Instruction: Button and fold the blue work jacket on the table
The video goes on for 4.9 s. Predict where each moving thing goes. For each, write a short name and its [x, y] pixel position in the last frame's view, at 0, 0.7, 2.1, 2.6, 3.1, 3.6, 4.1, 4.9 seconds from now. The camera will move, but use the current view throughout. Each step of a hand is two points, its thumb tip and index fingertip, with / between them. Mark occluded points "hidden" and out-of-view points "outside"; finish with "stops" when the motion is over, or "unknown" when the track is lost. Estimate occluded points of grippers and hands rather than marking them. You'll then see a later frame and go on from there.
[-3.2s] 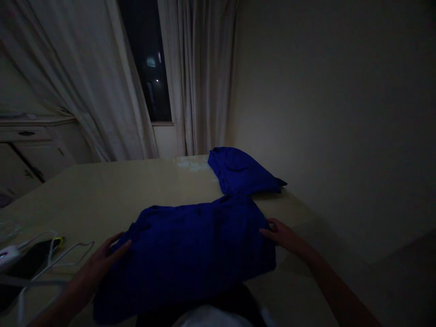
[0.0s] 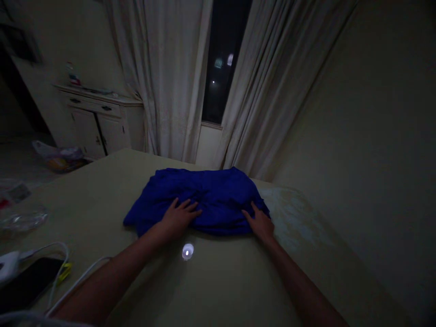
blue work jacket: [201, 197] [156, 171] [225, 253] [247, 220] outside [242, 318] [240, 299] [255, 301]
left hand: [184, 222]/[201, 211] [170, 192]/[170, 179] [192, 215]/[179, 206] [217, 182]/[209, 181] outside [213, 235]/[209, 217] [207, 237]/[207, 215] [250, 238]/[259, 228]
right hand: [243, 209]/[252, 202] [279, 258]/[278, 241] unknown

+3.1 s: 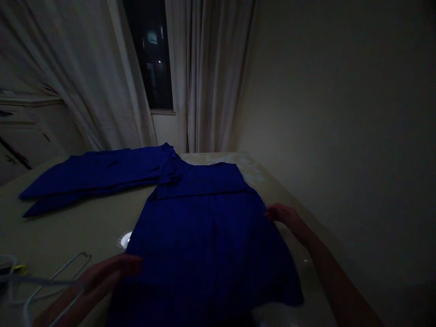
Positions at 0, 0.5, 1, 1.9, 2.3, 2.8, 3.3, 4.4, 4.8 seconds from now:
blue work jacket: [204, 241] [206, 243] [204, 234] [214, 231] [218, 224] [211, 233] [209, 226] [206, 229] [209, 233]
left hand: [121, 272]/[135, 264] [173, 201]/[168, 190] [169, 204]/[164, 188] [203, 192]/[210, 185] [181, 158]/[175, 154] [185, 171]/[182, 170] unknown
right hand: [275, 207]/[267, 211] [204, 196]/[202, 183] [181, 186]/[175, 184] [269, 182]/[275, 180] [267, 184]/[268, 182] [265, 186]/[267, 182] [265, 186]/[266, 182] [236, 229]/[230, 218] [226, 295]/[226, 282]

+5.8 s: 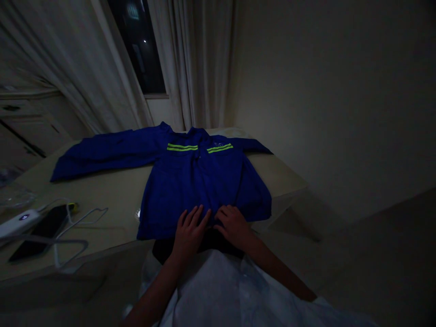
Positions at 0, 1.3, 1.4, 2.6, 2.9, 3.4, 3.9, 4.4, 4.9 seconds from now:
blue work jacket: [203, 182] [203, 182] [203, 182] [206, 181] [204, 184] [203, 187] [207, 188] [210, 189] [205, 185]
left hand: [205, 224]/[211, 211] [206, 224]/[214, 216] [207, 224]/[214, 216] [198, 161]/[199, 160] [195, 152]/[196, 147] [196, 154]/[197, 149] stops
right hand: [215, 226]/[215, 220] [223, 226]/[219, 227] [222, 226]/[220, 227] [200, 145]/[200, 146] [199, 144]/[199, 145] [199, 147]/[198, 148] [199, 151]/[200, 148] [200, 148]/[199, 149] [207, 178]/[206, 179]

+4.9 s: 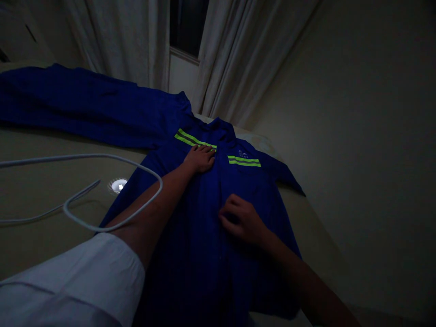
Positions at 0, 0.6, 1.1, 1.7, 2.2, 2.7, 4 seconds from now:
blue work jacket: [211, 213] [214, 212] [213, 201] [213, 200] [212, 205] stops
left hand: [215, 158]/[216, 150] [214, 159]/[214, 150] [217, 160]/[218, 151] [217, 161]/[217, 151] [217, 161]/[215, 155] [216, 158]/[217, 151] [205, 146]/[202, 133]
right hand: [222, 215]/[220, 215] [227, 281]/[219, 267] [224, 133]/[238, 127] [228, 131]/[229, 123] [207, 136]/[207, 132] [261, 125]/[257, 125] [235, 171]/[225, 165]

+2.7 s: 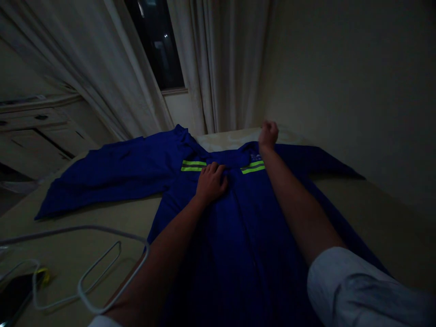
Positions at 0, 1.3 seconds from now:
left hand: [226, 176]/[226, 167] [212, 166]/[205, 155]
right hand: [262, 120]/[259, 121] [253, 180]/[240, 177]

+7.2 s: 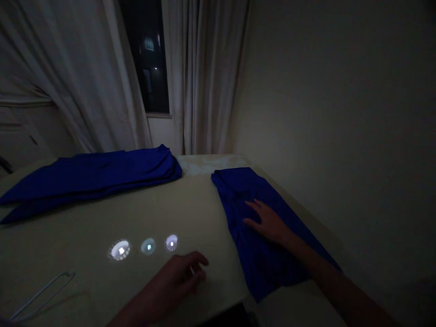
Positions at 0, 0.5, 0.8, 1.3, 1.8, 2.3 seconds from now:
blue work jacket: [269, 227] [255, 178] [258, 175] stops
blue work jacket: [95, 175] [95, 175] [95, 175] [126, 166] [196, 219] [201, 221]
left hand: [203, 271]/[208, 265] [178, 228]/[181, 228] [180, 218]/[181, 221] [156, 159]/[150, 166] [159, 187]/[154, 179] [159, 189]/[150, 188]
right hand: [246, 217]/[246, 202] [236, 183]/[234, 179] [202, 205]/[198, 195] [195, 219]/[191, 199] [243, 168]/[235, 173] [242, 204]/[238, 179]

